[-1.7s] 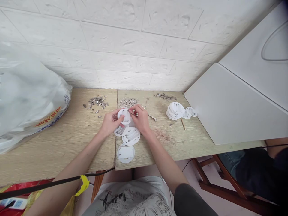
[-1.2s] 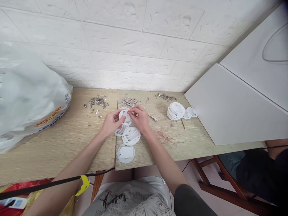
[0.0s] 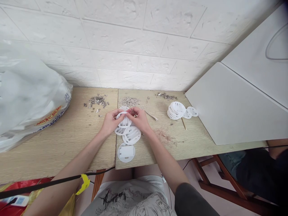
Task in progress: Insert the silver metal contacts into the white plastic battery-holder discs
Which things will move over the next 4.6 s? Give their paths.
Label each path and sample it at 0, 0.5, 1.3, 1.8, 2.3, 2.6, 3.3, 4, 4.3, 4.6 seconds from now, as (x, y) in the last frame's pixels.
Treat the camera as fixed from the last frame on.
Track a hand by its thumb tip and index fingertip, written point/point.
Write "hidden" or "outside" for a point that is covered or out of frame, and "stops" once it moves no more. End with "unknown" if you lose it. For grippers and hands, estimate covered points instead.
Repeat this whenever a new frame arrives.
white plastic battery-holder disc: (124, 119) (129, 112) (123, 111) stops
thin dark metal pick tool: hidden (144, 105) (130, 111) (132, 113) stops
left hand: (128, 114)/(126, 115) (127, 114)/(128, 107) (120, 106)/(122, 107) (121, 107)/(124, 108) (123, 109)/(124, 108) (123, 109)/(125, 110) (125, 110)/(126, 111) (120, 106)/(124, 109) stops
right hand: (126, 114)/(127, 113) (133, 107)/(132, 107) (130, 110)/(127, 113) (129, 113)/(128, 115) (130, 114)/(129, 116) stops

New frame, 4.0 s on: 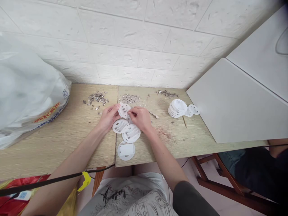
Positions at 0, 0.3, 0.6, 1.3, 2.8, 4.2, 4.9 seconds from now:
white plastic battery-holder disc: (124, 110) (124, 110) (125, 111) (126, 111) (129, 115) (143, 116) (144, 117)
left hand: (120, 104)/(124, 106) (120, 104)/(124, 107) (121, 104)/(123, 107) (123, 106)/(124, 107) (129, 116)/(129, 108) (144, 112)/(144, 111) (143, 114)/(145, 114)
right hand: (129, 112)/(127, 115) (130, 112)/(128, 114) (130, 112)/(128, 115) (130, 113)/(129, 118) (132, 107)/(131, 107) (147, 112)/(146, 112) (148, 114)/(150, 115)

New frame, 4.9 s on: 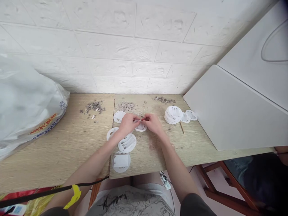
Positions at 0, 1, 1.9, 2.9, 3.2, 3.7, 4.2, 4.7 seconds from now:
white plastic battery-holder disc: (140, 125) (140, 126) (179, 109) (179, 109) (177, 110) (177, 110) (173, 109) (175, 110)
left hand: (139, 121)/(141, 121) (138, 121)/(139, 122) (124, 112)/(125, 111) (125, 114)/(126, 112) (124, 112)/(124, 107) (125, 112)/(126, 108) (125, 113)/(126, 111) (143, 114)/(144, 110)
right hand: (144, 122)/(146, 123) (143, 122)/(144, 123) (188, 109)/(186, 107) (182, 110)/(184, 107) (180, 109)/(181, 108) (180, 112)/(182, 108) (175, 110)/(177, 107) (178, 111)/(180, 108)

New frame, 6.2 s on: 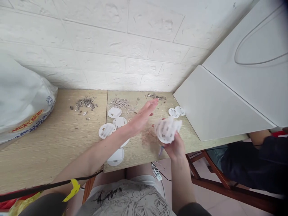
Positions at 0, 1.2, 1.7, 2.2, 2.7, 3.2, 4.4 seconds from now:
white plastic battery-holder disc: (115, 112) (116, 114) (116, 113) (114, 113) (101, 105) (103, 107) (105, 110)
left hand: (154, 100)/(161, 100) (115, 113)/(118, 112) (118, 114)/(120, 110) (117, 115)/(119, 110) (105, 104)/(105, 98) (106, 103)/(109, 100) (101, 100)/(111, 104)

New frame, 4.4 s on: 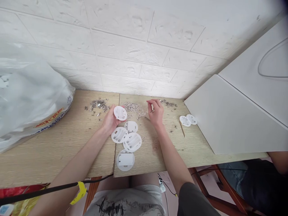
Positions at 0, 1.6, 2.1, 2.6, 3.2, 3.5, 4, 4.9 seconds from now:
white plastic battery-holder disc: (120, 113) (122, 118) (122, 118) (123, 119) (124, 118) (124, 116) stops
left hand: (116, 103)/(124, 107) (128, 109)/(126, 111) (128, 109)/(126, 111) (129, 111)/(127, 111) (130, 112)/(125, 108) (130, 116)/(124, 110) (129, 116)/(129, 113) (130, 116)/(128, 115)

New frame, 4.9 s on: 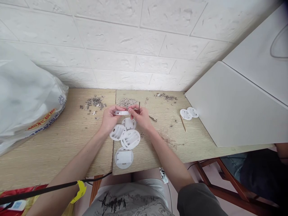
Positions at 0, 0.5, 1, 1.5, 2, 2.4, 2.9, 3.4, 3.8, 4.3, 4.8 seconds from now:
thin dark metal pick tool: (140, 107) (138, 110) (137, 114) (136, 110) (136, 114) (135, 114) (135, 116) (138, 109) (139, 107) (136, 112) (135, 113)
left hand: (126, 113)/(125, 112) (124, 116)/(125, 113) (127, 117)/(125, 115) (127, 115)/(123, 114) (127, 115)/(123, 114) (126, 115)/(124, 113) (125, 115)/(124, 114) (126, 113)/(122, 110) (125, 110)/(121, 107) (128, 111)/(125, 109) (127, 110)/(126, 110)
right hand: (128, 108)/(128, 110) (128, 112)/(127, 113) (128, 116)/(128, 118) (130, 109)/(131, 110) (125, 112)/(126, 114) (125, 112)/(126, 114) (126, 115)/(124, 116) (128, 110)/(129, 111) (129, 110)/(131, 111) (130, 111)/(130, 113) (128, 112)/(129, 114)

